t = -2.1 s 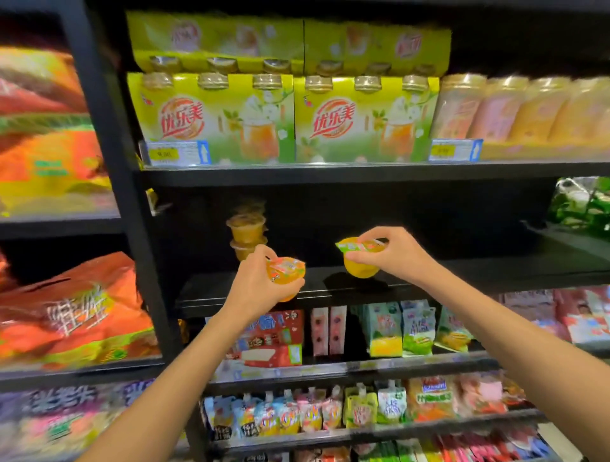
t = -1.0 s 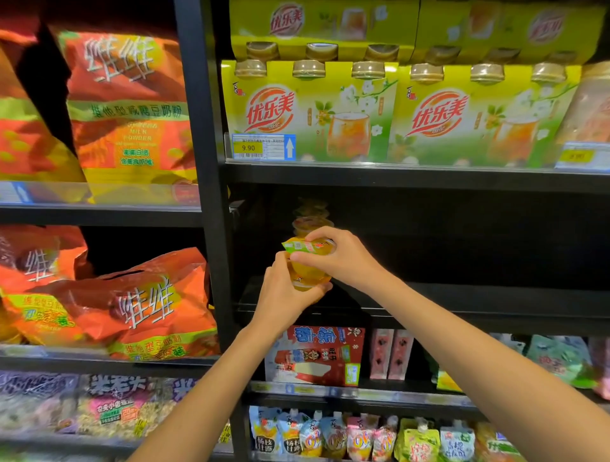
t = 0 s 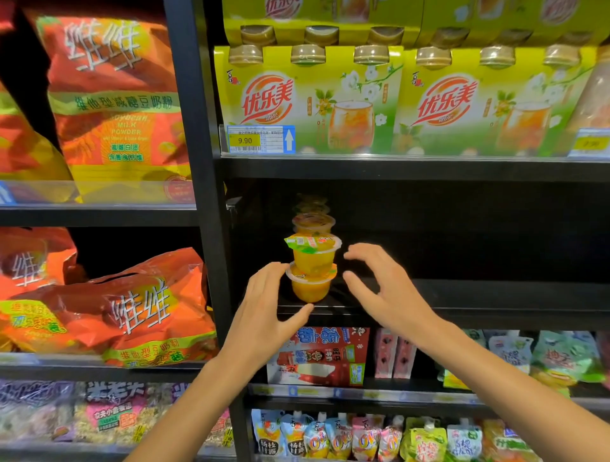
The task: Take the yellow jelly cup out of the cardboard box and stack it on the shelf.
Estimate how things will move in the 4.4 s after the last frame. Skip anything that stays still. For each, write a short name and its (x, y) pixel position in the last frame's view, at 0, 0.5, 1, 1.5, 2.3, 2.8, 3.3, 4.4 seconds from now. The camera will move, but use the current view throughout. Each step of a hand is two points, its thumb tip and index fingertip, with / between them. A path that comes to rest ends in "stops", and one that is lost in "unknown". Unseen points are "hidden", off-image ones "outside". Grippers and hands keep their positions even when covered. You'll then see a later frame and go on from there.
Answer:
left hand: (313, 308)/(291, 261) (317, 315)/(314, 272) (317, 310)/(317, 265) (321, 307)/(320, 265) (435, 451)/(438, 407) outside outside outside
right hand: (346, 275)/(343, 254) (335, 305)/(324, 274) (330, 303)/(322, 270) (334, 304)/(326, 271) (476, 441)/(463, 401) outside outside outside

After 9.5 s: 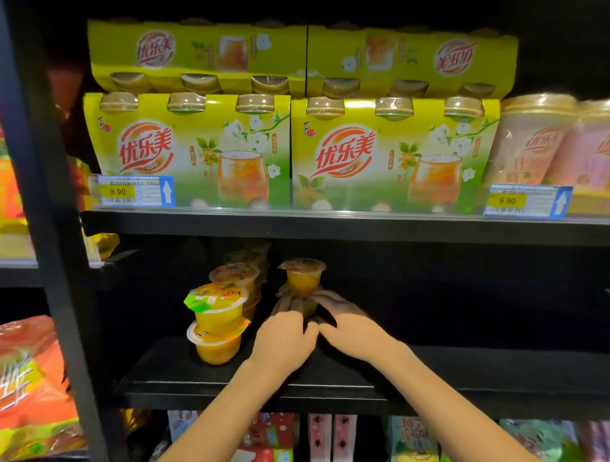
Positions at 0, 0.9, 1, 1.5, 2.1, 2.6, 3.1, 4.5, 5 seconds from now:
yellow jelly cup with green lid: (301, 301) (296, 276) stops
orange-yellow jelly cup: (303, 275) (298, 255) stops
left hand: (313, 319)/(304, 328) (305, 295)/(304, 277) (306, 295)/(303, 275) (305, 291)/(300, 271) (317, 305)/(310, 279) (395, 359)/(388, 333) outside outside outside
right hand: (315, 321)/(307, 296) (313, 284)/(300, 269) (313, 284)/(300, 269) (309, 281)/(299, 269) (327, 293)/(316, 278) (439, 369)/(433, 347) outside outside outside

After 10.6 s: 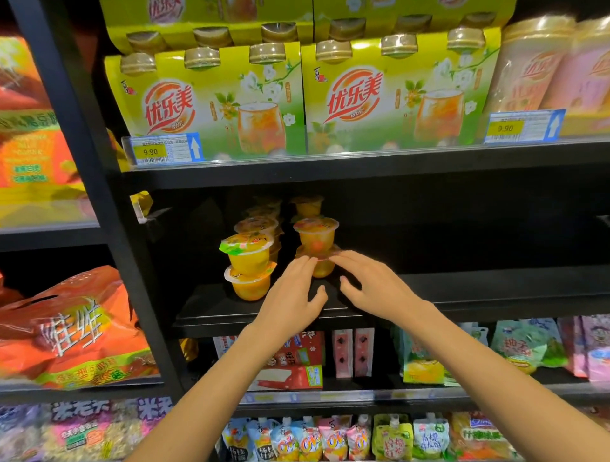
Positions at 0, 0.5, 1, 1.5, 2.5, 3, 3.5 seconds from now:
orange-yellow jelly cup: (318, 263) (312, 245) (309, 240) stops
orange-yellow jelly cup: (316, 234) (311, 221) stops
left hand: (326, 283)/(318, 251) (320, 261)/(313, 261) (316, 254)/(303, 228) (312, 255)/(303, 225) (441, 322)/(434, 289) (501, 453)/(491, 414) outside
right hand: (341, 279)/(330, 256) (335, 260)/(322, 239) (330, 258)/(318, 234) (328, 257)/(316, 234) (459, 301)/(460, 275) (556, 436)/(550, 399) outside

